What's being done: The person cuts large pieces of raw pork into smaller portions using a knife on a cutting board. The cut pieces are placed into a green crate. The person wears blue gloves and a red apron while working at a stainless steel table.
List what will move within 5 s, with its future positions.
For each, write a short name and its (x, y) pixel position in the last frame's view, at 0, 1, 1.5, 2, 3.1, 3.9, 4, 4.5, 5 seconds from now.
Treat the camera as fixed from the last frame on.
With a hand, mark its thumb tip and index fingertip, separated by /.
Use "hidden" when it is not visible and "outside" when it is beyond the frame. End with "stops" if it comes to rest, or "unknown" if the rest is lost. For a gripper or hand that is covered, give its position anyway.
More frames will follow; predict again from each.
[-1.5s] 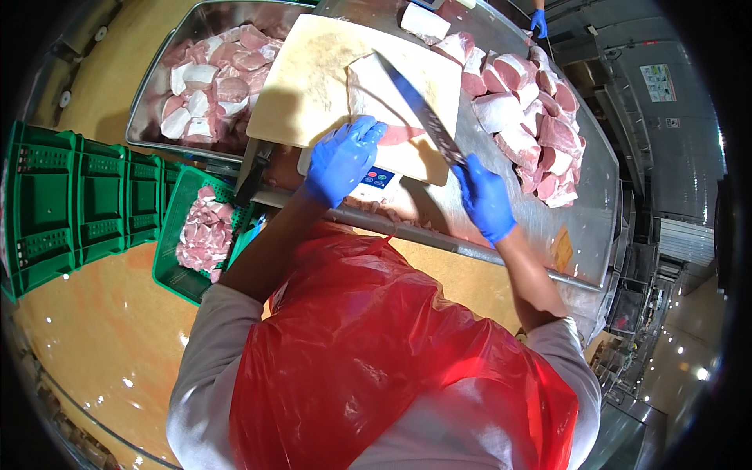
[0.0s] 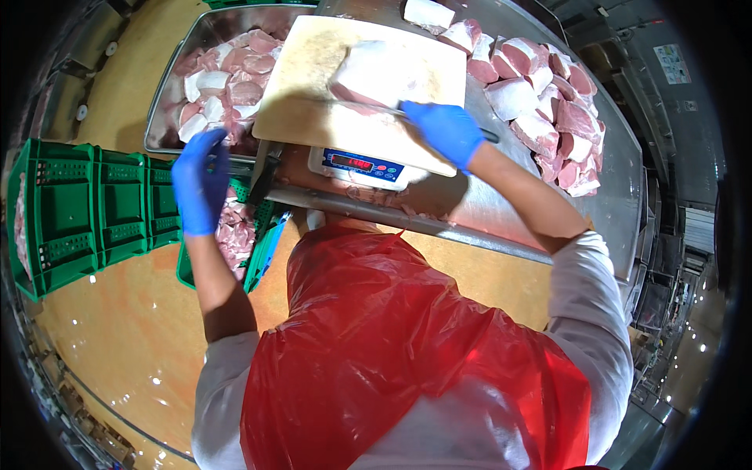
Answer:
large kitchen knife: (382, 109) (330, 83) (456, 129) (497, 98) (393, 75) (407, 102) (369, 85) (456, 181) (483, 87)
pork chunk with white fat cap: (376, 76) (370, 68) (366, 74) (366, 74) (386, 87) (389, 92) stops
thin pork trimming: hidden (340, 99) (219, 161) hidden hidden hidden hidden hidden hidden
thin pork trimming: hidden hidden hidden hidden hidden (357, 108) (357, 110) (242, 192) hidden
left hand: (222, 146)/(225, 131) (334, 102)/(327, 107) (218, 173)/(215, 175) (324, 56)/(317, 42) (353, 127)/(360, 107) (367, 115)/(357, 110) (363, 116)/(354, 115) (237, 191)/(232, 181) (364, 111)/(361, 84)
right hand: (413, 122)/(411, 115) (370, 127)/(374, 110) (483, 189)/(484, 178) (483, 125)/(478, 122) (406, 114)/(412, 108) (431, 165)/(435, 152) (403, 142)/(406, 129) (491, 224)/(494, 218) (474, 118)/(469, 117)

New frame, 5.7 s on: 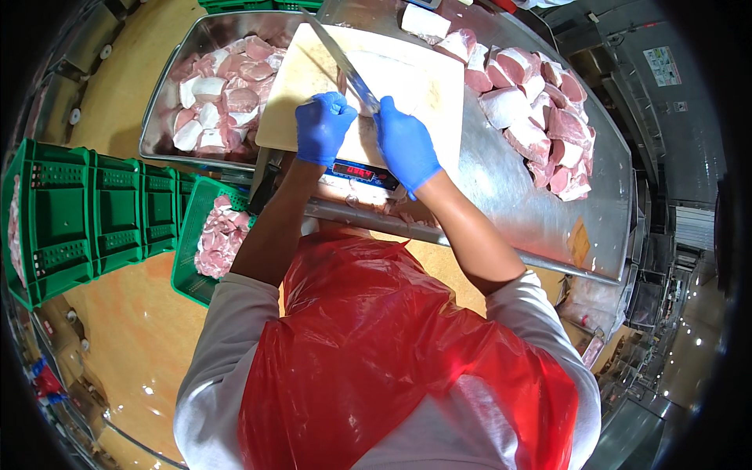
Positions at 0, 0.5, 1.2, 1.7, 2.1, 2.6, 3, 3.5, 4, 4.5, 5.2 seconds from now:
large kitchen knife: (350, 73) (433, 166) (342, 96) (461, 95) (393, 41) (525, 226) (516, 301) (538, 266) (524, 190) (363, 89) (424, 159)
pork chunk with white fat cap: (378, 85) (381, 86) (381, 86) (381, 86) (375, 45) hidden hidden hidden hidden hidden hidden
squarish fat-covered pork chunk: (504, 107) (504, 107) (504, 107) (504, 107) (504, 107) (504, 107) (503, 103) (523, 140) (385, 90) (390, 91) (389, 95)
small pork wedge: hidden hidden hidden hidden hidden hidden hidden hidden hidden (358, 125) (338, 124)
left hand: (348, 107)/(343, 106) (328, 118)/(326, 121) (346, 125)/(343, 119) (207, 270)/(201, 253) (189, 184)/(188, 168) (476, 94)/(481, 70) (499, 118)/(505, 84) (532, 127)/(530, 126) (378, 106)/(370, 76) (353, 134)/(353, 130) (308, 146)/(301, 143)
right hand: (377, 122)/(385, 113) (467, 196)/(468, 187) (378, 128)/(382, 118) (450, 114)/(442, 105) (384, 30)/(380, 33) (506, 246)/(504, 241) (502, 309)/(499, 307) (526, 278)/(522, 275) (513, 210)/(508, 209) (388, 145)/(393, 136) (453, 220)/(462, 211)

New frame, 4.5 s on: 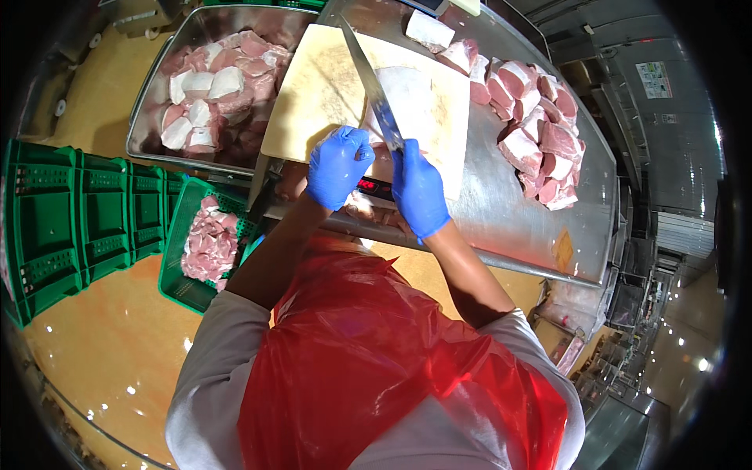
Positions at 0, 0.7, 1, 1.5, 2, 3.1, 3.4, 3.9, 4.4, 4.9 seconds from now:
large kitchen knife: (376, 100) (431, 175) (364, 124) (487, 182) (505, 151) (357, 103) (423, 169) (388, 108) (469, 145) (485, 129)
squarish fat-covered pork chunk: (402, 103) (400, 108) (400, 108) (400, 108) (395, 109) (372, 107) stops
small pork wedge: (369, 137) (349, 134) (347, 137) hidden hidden hidden hidden hidden hidden hidden
thin pork trimming: hidden hidden hidden hidden hidden hidden hidden (389, 151) (322, 189) hidden
left hand: (362, 145)/(362, 142) (316, 156)/(309, 152) (352, 137)/(352, 127) (215, 199)/(207, 185) (414, 123)/(422, 85) (356, 150)/(353, 146) (346, 160)/(344, 164) (384, 168)/(384, 152) (318, 205)/(318, 195) (255, 103)/(253, 87)
right hand: (397, 159)/(403, 151) (457, 235)/(465, 228) (389, 181)/(396, 165) (478, 226)/(476, 225) (487, 194)/(482, 192) (389, 150)/(393, 141) (460, 193)/(456, 185) (423, 151)/(426, 144) (513, 151)/(511, 147) (471, 159)/(463, 159)

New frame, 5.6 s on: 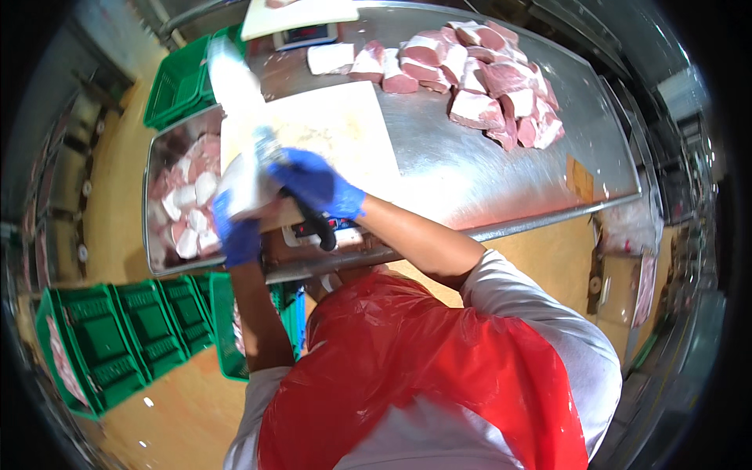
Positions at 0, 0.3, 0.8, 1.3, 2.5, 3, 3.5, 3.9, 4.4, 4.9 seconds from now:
large kitchen knife: (259, 135) (343, 127) (485, 244) (497, 237) (486, 184) (340, 102) (352, 162) (340, 164) (375, 178) (323, 185)
squarish fat-covered pork chunk: (247, 190) (190, 203) hidden hidden hidden hidden hidden hidden hidden hidden
pink pork chunk with partial fat cap: (423, 51) (423, 51) (406, 42) (397, 30) (327, 176) (310, 160) (296, 158) (291, 159) (307, 152) (303, 153)
thin pork trimming: hidden hidden hidden hidden hidden hidden hidden hidden (318, 193) (306, 206)
left hand: (247, 199)/(236, 182) (158, 178)/(147, 180) (401, 35)/(382, 24) (393, 38)/(379, 28) (373, 222)/(357, 197) (302, 165)/(269, 142) (235, 155)/(242, 130) (316, 196)/(307, 188) (310, 210)/(307, 209) (298, 224)/(294, 222)
right hand: (273, 169)/(266, 175) (364, 174)/(356, 163) (478, 271)/(475, 275) (485, 263)/(480, 267) (483, 213)/(481, 209) (345, 130)/(339, 128) (363, 191)/(354, 188) (374, 201)/(380, 198) (424, 178)/(420, 171) (370, 182)/(363, 176)

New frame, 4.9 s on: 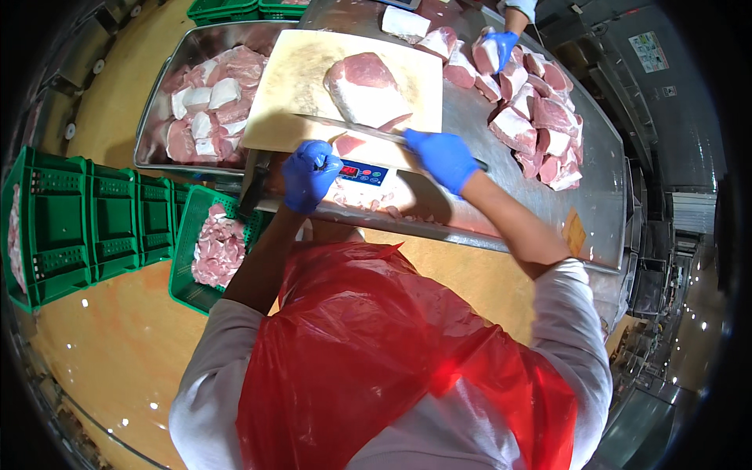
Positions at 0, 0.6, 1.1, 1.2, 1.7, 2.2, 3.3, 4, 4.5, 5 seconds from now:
large kitchen knife: (370, 132) (518, 123) (467, 136) (440, 143) (322, 80) (389, 133) (358, 130) (324, 76) (442, 197) (508, 145)
small pork wedge: hidden hidden hidden hidden hidden hidden hidden (319, 109) (198, 227) hidden
left hand: (331, 157)/(329, 152) (285, 129)/(276, 113) (347, 114)/(368, 74) (338, 114)/(329, 89) (341, 121)/(336, 127) (334, 150)/(328, 153) (249, 138)/(250, 129) (328, 113)/(321, 109) (195, 227)/(188, 214) (386, 98)/(384, 64)
right hand: (417, 149)/(412, 141) (488, 152)/(491, 141) (451, 177)/(457, 170) (441, 183)/(445, 176) (355, 120)/(359, 105) (440, 176)/(435, 162) (377, 178)/(382, 163) (352, 126)/(354, 112) (448, 238)/(453, 231) (483, 182)/(490, 182)

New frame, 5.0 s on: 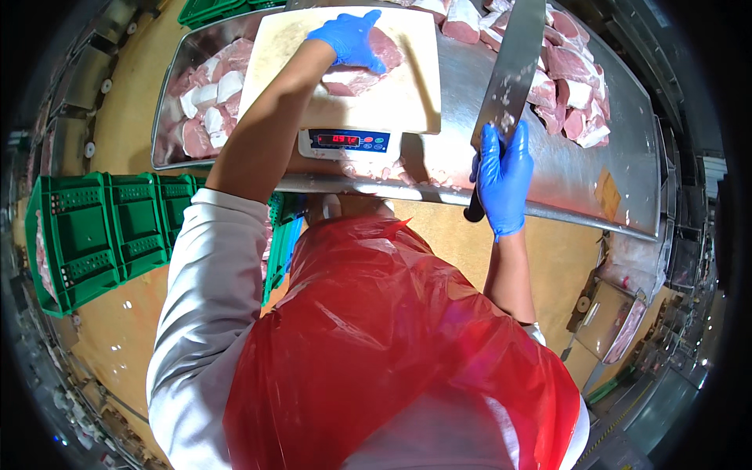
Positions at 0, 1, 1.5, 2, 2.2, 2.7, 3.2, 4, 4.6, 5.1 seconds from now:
large kitchen knife: (508, 88) (312, 90) (407, 136) (358, 114) (300, 101) (442, 80) (419, 47) (276, 68) (425, 96) (359, 108)
pink pork chunk with partial fat cap: (362, 61) (328, 81) (339, 84) (333, 88) (324, 79) (324, 79) (327, 62) (324, 59) (317, 68) (317, 68)
left hand: (373, 61)/(367, 28) (311, 113)/(305, 117) (295, 129)/(291, 124) (334, 134)/(328, 127) (339, 141)/(334, 133) (225, 211)/(219, 196) (333, 82)/(319, 45) (337, 46)/(352, 32) (327, 89)/(317, 75) (323, 123)/(320, 120)
right hand: (485, 133)/(494, 132) (360, 130)/(362, 119) (444, 164)/(444, 151) (414, 148)/(411, 130) (348, 121)/(346, 108) (461, 123)/(468, 115) (435, 97)/(442, 97) (338, 103)/(331, 87) (443, 139)/(451, 135) (410, 131)/(401, 117)

